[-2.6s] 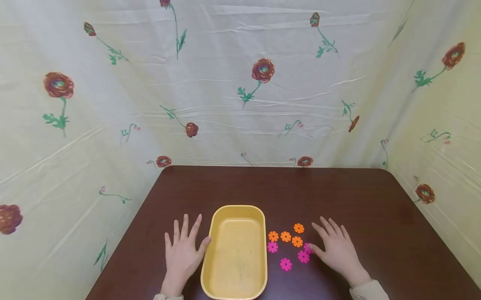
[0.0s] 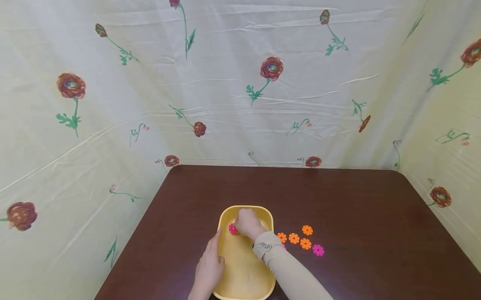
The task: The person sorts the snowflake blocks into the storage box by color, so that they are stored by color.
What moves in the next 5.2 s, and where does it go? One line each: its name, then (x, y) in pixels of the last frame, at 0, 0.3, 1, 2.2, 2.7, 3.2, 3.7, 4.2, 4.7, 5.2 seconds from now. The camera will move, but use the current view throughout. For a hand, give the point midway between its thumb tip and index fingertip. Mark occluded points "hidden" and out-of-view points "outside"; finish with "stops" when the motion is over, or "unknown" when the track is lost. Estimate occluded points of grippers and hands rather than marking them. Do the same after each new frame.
pink snowflake block: (319, 250) (319, 250) (319, 250) (319, 250) (319, 249) (318, 249) (318, 249) (316, 248) (303, 241) (302, 239)
right hand: (231, 224) (229, 225) (232, 226) (260, 210) (289, 233) (309, 248) (310, 251) (308, 249) (302, 242) (293, 241)

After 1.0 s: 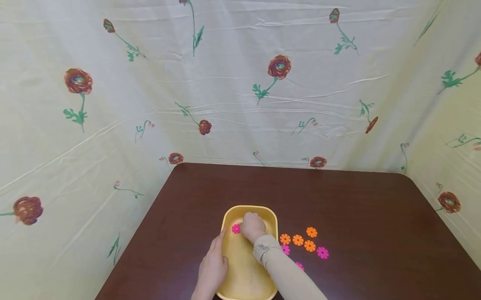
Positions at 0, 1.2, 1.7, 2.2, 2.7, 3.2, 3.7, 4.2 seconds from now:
pink snowflake block: (322, 253) (322, 253) (323, 252) (323, 251) (323, 251) (321, 250) (308, 243) (307, 241)
right hand: (236, 225) (265, 210) (293, 234) (313, 250) (314, 252) (312, 251) (306, 244) (297, 242)

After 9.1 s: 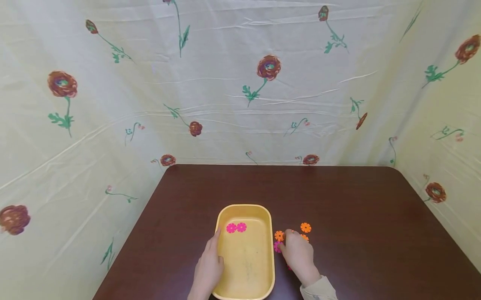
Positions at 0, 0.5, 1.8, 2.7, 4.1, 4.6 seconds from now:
pink snowflake block: (278, 247) (278, 245) (280, 244) (277, 219) (231, 235) (230, 238)
right hand: (274, 241) (273, 244) (275, 240) (271, 215) (228, 230) (230, 233)

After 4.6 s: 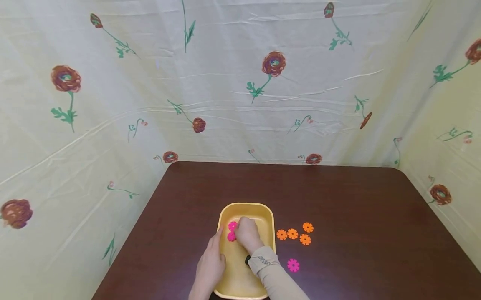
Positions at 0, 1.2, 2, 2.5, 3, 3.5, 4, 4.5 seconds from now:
right hand: (232, 231) (240, 213) (269, 225) (276, 247) (280, 260) (281, 264) stops

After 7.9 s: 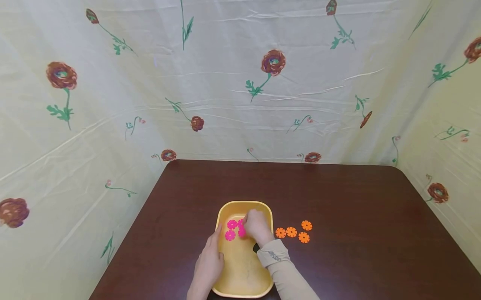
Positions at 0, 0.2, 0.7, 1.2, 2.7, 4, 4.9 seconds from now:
right hand: (239, 225) (236, 230) (238, 228) (239, 230) (259, 207) (270, 231) (272, 232)

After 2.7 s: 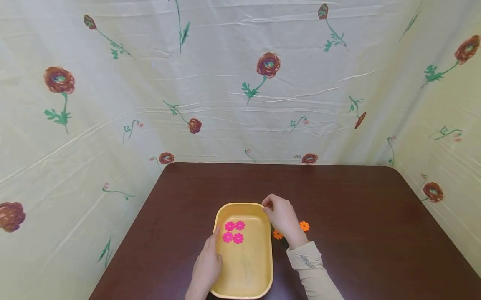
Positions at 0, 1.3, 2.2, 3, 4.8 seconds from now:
orange snowflake block: (278, 234) (277, 233) (278, 233) (278, 232) (246, 214)
right hand: (256, 207) (267, 231) (268, 232) (269, 227) (240, 208)

